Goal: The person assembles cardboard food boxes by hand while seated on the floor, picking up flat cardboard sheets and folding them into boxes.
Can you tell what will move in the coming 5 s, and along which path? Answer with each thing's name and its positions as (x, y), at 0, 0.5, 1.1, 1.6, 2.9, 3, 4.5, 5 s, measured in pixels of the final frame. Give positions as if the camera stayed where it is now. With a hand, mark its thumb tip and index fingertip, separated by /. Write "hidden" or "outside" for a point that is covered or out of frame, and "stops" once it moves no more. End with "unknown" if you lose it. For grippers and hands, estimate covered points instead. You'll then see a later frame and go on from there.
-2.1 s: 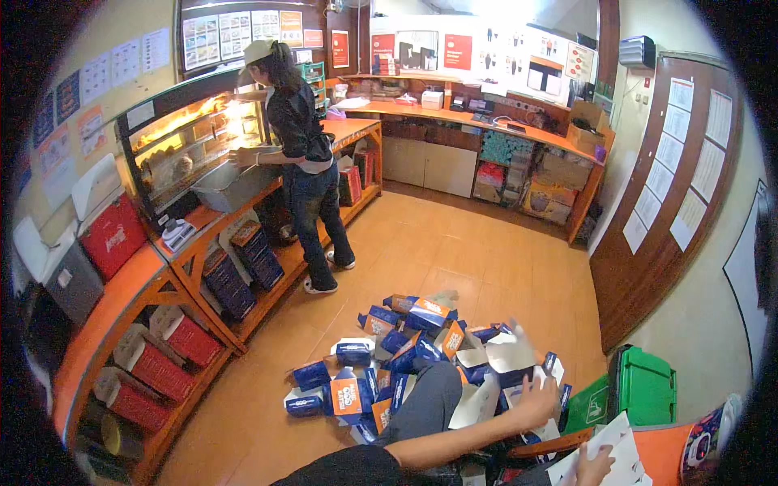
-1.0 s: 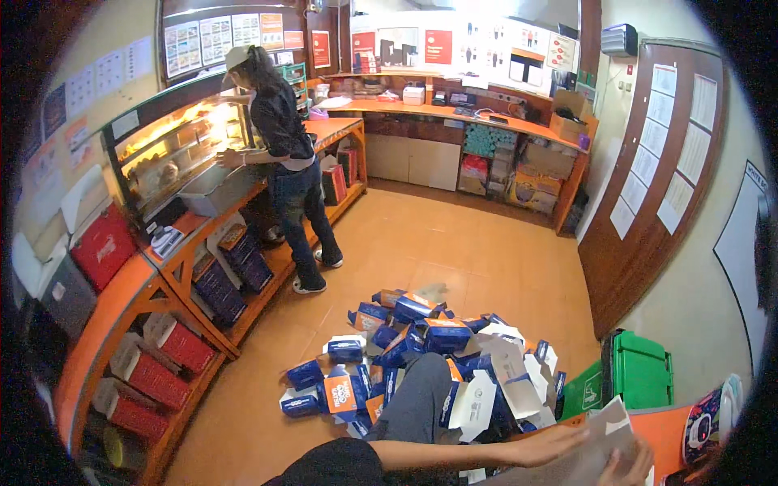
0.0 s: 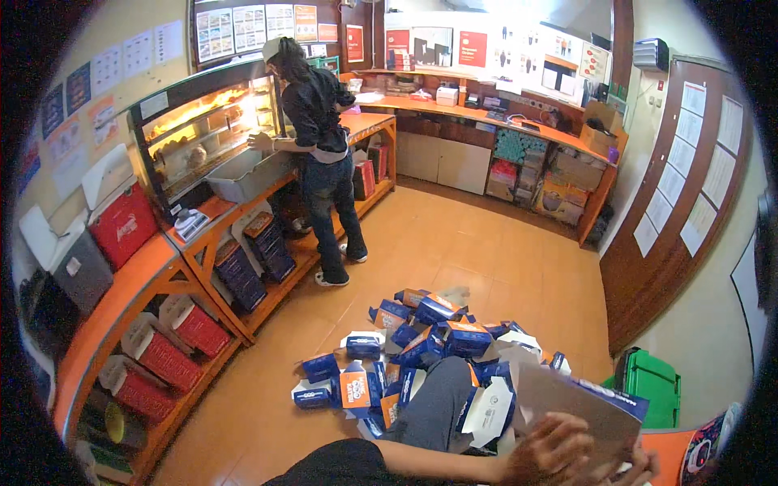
blue and orange cardboard food box: (574, 419) (530, 397) (547, 383) (534, 376) (574, 395) (575, 394) (592, 386) (569, 369)
blue and orange cardboard food box: (624, 447) (624, 447) (624, 447) (624, 447) (624, 447) (624, 447) outside (646, 481)
left hand: (582, 461)/(587, 426) (571, 420)/(582, 409) (552, 400)/(551, 385) (560, 433)/(570, 410) (556, 411)/(546, 429) (554, 416)/(545, 433) (560, 436)/(572, 414) (595, 479)/(603, 470)
right hand: (627, 446)/(635, 443) (583, 437)/(583, 432) (587, 429)/(593, 423) (565, 448)/(572, 434) (558, 441)/(563, 430) (558, 441)/(565, 430) (592, 463)/(601, 471) outside

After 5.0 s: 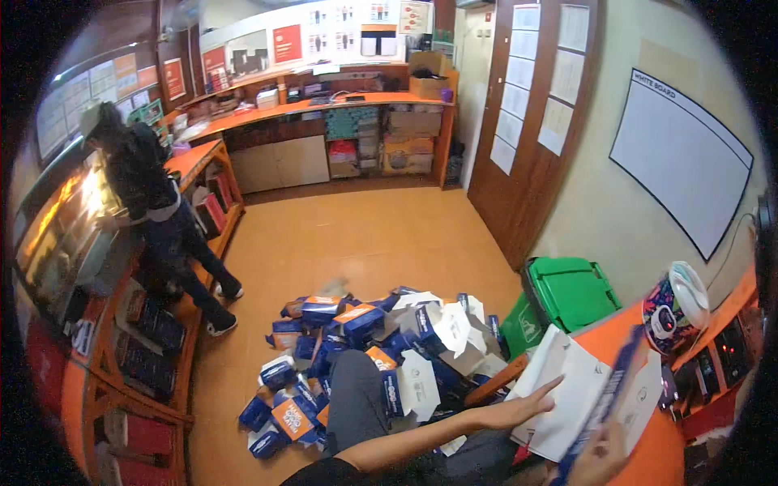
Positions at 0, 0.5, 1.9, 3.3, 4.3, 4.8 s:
blue and orange cardboard food box: (602, 401) (501, 442) (390, 350) (412, 364) (455, 372) (508, 380)
left hand: (547, 407)/(555, 390) (481, 386)/(492, 377) (438, 368)/(443, 367) (460, 387)/(461, 369) (453, 381)/(450, 386) (454, 385)/(452, 377)
right hand: (591, 433)/(596, 422) (546, 403)/(550, 377) (464, 385)/(464, 377) (478, 382)/(482, 365) (494, 387)/(508, 364) (480, 405)/(493, 386)

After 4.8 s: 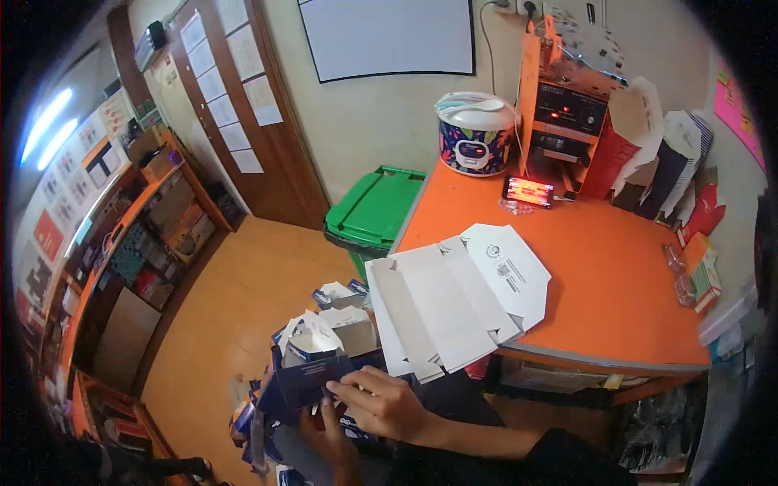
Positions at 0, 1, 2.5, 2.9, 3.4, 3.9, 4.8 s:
blue and orange cardboard food box: (306, 391) (319, 414) (302, 388) (282, 369) (315, 347) stops
blue and orange cardboard food box: (459, 298) (459, 298) (459, 298) (459, 298) (464, 291) (459, 293) (402, 365)
left hand: (324, 400)/(320, 395) (338, 408)/(318, 397) (310, 402)/(278, 392) (310, 367)/(284, 354) (393, 362)/(388, 341) (402, 354)/(399, 332) (294, 400)/(311, 373)
right hand: (348, 402)/(333, 384) (347, 407)/(343, 389) (550, 223)/(555, 210) (417, 311)/(424, 298) (412, 319)/(415, 304) (412, 320)/(416, 306) (362, 381)/(337, 359)

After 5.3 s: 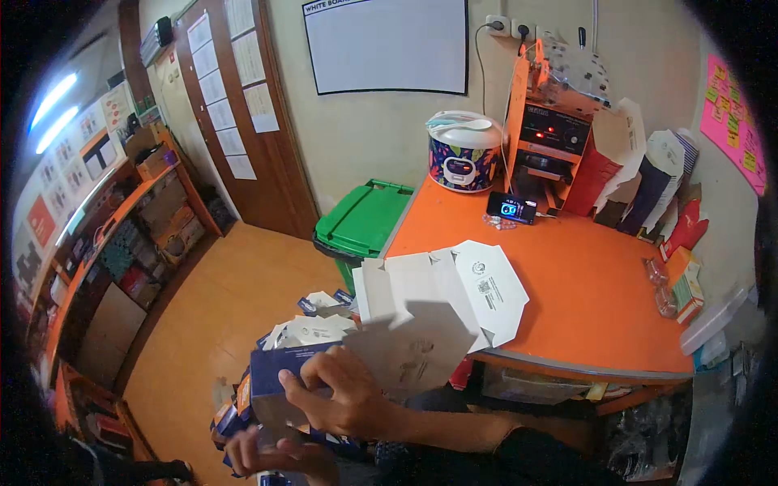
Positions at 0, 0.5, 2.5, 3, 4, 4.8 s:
blue and orange cardboard food box: (346, 371) (265, 419) (290, 369) (281, 389) (334, 399) (291, 381)
left hand: (280, 438)/(241, 428) (268, 427)/(266, 414) (257, 406)/(265, 387) (278, 391)/(288, 393) (362, 426)/(340, 407) (308, 378)/(305, 374)
right hand: (301, 397)/(289, 385) (291, 435)/(276, 415) (307, 393)/(295, 381) (321, 402)/(299, 401) (326, 381)/(320, 369) (356, 337)/(366, 319)

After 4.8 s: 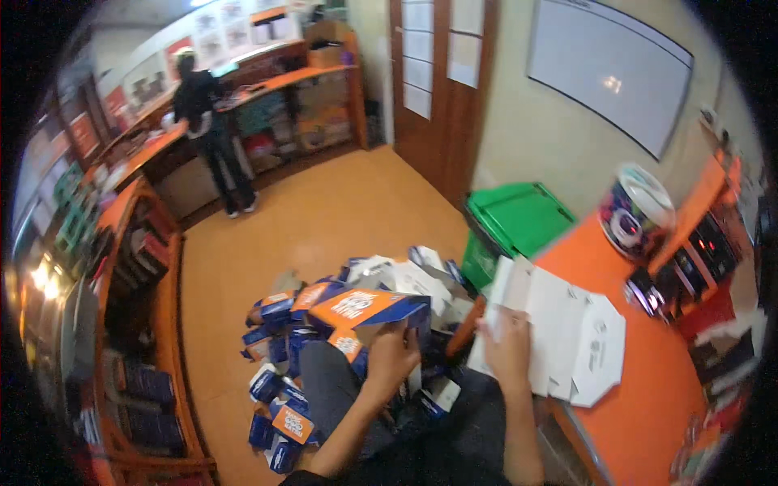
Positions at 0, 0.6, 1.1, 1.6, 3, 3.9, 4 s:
blue and orange cardboard food box: (374, 316) (386, 340) (386, 340) (386, 340) hidden hidden hidden
blue and orange cardboard food box: (553, 334) (563, 335) (587, 339) (518, 398) (344, 351) (328, 347) (329, 349)
left hand: (412, 331)/(410, 325) (526, 355)/(531, 323) (520, 366)/(526, 343) (468, 347)/(480, 340) (383, 334)/(377, 318) (424, 353)/(408, 329) (428, 354)/(413, 334)
right hand: (482, 322)/(498, 311) (546, 325)/(546, 324) (606, 352)/(611, 342) (516, 360)/(523, 341) (414, 361)/(407, 344) (431, 370)/(429, 362) (431, 367)/(430, 359)

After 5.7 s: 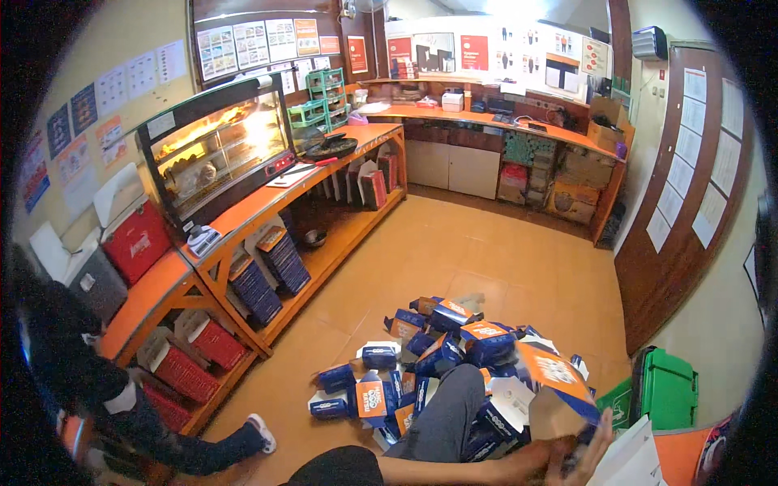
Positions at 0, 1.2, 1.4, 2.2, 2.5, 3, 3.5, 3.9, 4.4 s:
blue and orange cardboard food box: (559, 391) (543, 393) (534, 406) (534, 406) (534, 406) (534, 406) (534, 406) hidden hidden
blue and orange cardboard food box: (630, 459) outside outside outside (583, 480) (556, 422) (551, 405) (550, 391) (541, 387)
left hand: (566, 464)/(585, 446) (568, 447)/(580, 431) (585, 465)/(602, 451) (564, 438)/(568, 428) (550, 415)/(558, 392) (526, 418)/(533, 407) (528, 396)/(531, 389) (536, 416)/(534, 402) (560, 436)/(564, 419)
right hand: (585, 437)/(602, 416) (604, 461)/(622, 467) (605, 464)/(617, 467) (612, 460)/(630, 448) (570, 461)/(594, 441) (548, 428)/(569, 415) (532, 430)/(551, 408) (547, 445)/(561, 431) (573, 448)/(585, 429)

